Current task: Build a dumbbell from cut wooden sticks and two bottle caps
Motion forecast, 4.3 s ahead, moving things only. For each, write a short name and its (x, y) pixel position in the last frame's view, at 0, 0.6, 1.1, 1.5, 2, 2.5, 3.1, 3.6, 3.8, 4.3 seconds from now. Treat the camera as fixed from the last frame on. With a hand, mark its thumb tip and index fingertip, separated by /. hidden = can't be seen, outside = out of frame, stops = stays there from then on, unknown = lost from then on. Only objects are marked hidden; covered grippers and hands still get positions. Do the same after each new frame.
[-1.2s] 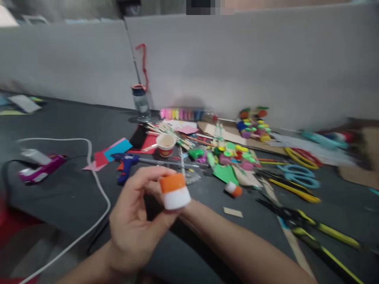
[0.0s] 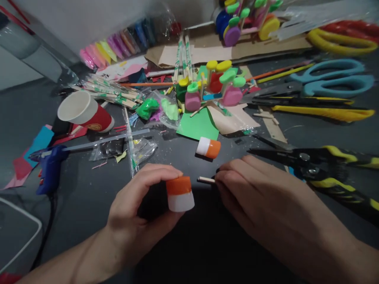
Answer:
orange and white bottle cap: (180, 194) (180, 197) (181, 197) (183, 198) (185, 200) (184, 199) stops
bundle of short wooden sticks: (211, 181) (199, 190) (198, 191) (200, 193) (202, 196) (199, 197) (196, 194) (198, 192) (196, 192) (194, 193)
left hand: (174, 199)/(179, 177) (172, 201)/(179, 183) (172, 201)/(180, 185) (177, 201)/(184, 186) (178, 201)/(189, 188) (180, 199)/(192, 188) (183, 201)/(188, 189) (183, 201)/(187, 187) stops
right hand: (224, 185)/(222, 198) (211, 184)/(210, 186) (213, 184)/(211, 188) (214, 187)/(210, 190) (207, 192)/(204, 198) (201, 191)/(201, 201) (204, 192)/(200, 196) (210, 190)/(209, 204) (208, 191)/(206, 201) (207, 191)/(201, 197)

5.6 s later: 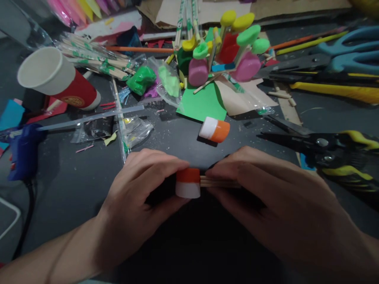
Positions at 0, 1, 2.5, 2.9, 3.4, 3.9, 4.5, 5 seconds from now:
orange and white bottle cap: (188, 183) (187, 183) (178, 175) (178, 175) (179, 175) (179, 175) (179, 174) (182, 174)
bundle of short wooden sticks: (216, 182) (209, 183) (203, 172) (198, 172) (198, 172) (205, 172) stops
left hand: (187, 187)/(188, 169) (190, 188)/(187, 175) (180, 180)/(178, 164) (180, 178)/(179, 163) (179, 179)/(178, 164) (178, 180)/(177, 165) (177, 178)/(176, 161) (176, 179)/(178, 159)
right hand: (214, 176)/(210, 185) (219, 182)/(211, 196) (217, 172)/(211, 175) (209, 172)/(205, 175) (212, 171)/(204, 175) (210, 175)/(206, 171) (220, 172)/(212, 174) (221, 170)/(213, 169)

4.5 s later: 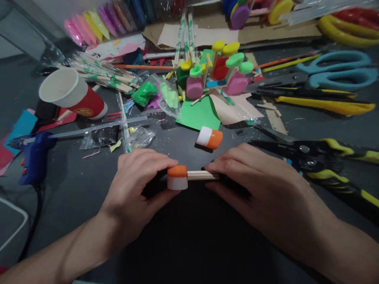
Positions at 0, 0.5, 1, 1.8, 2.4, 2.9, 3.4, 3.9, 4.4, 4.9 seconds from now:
orange and white bottle cap: (210, 138) (210, 138) (210, 138) (210, 138) (210, 138) (209, 138) (226, 153) (235, 174) (235, 177) (239, 179)
left hand: (176, 182)/(175, 166) (176, 183)/(177, 164) (162, 187)/(165, 157) (124, 171)/(124, 151) (107, 174)/(107, 158) (147, 186)/(151, 168) (151, 174)/(157, 162) (141, 164)/(150, 157) (137, 158)/(140, 143) (130, 157)/(134, 143)

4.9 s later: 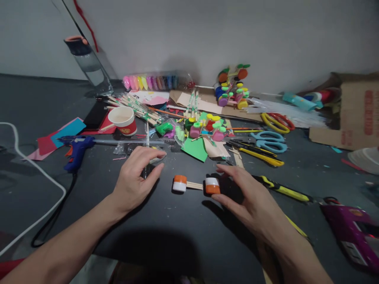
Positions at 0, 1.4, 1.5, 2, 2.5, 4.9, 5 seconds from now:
orange and white bottle cap: (179, 184) (178, 183) (178, 184) (178, 184) (178, 184) (37, 217) (26, 220)
orange and white bottle cap: (212, 186) (215, 189) (215, 194) (169, 218) (152, 221) hidden hidden
bundle of short wooden sticks: (194, 185) (193, 186) (193, 186) (193, 186) (193, 186) (61, 199) (52, 203)
blue hot glue gun: (78, 151) (78, 151) (78, 151) (78, 151) (78, 151) hidden (83, 143)
left hand: (160, 162)/(165, 155) (175, 193)/(178, 175) (187, 208)/(189, 179) (167, 228)/(167, 205) (146, 223)/(150, 209) (49, 219)/(20, 209) (45, 220)/(3, 213)
right hand: (215, 190)/(215, 169) (214, 194)/(214, 183) (213, 199)/(213, 185) (170, 229)/(165, 204) (159, 237)/(154, 211) unknown

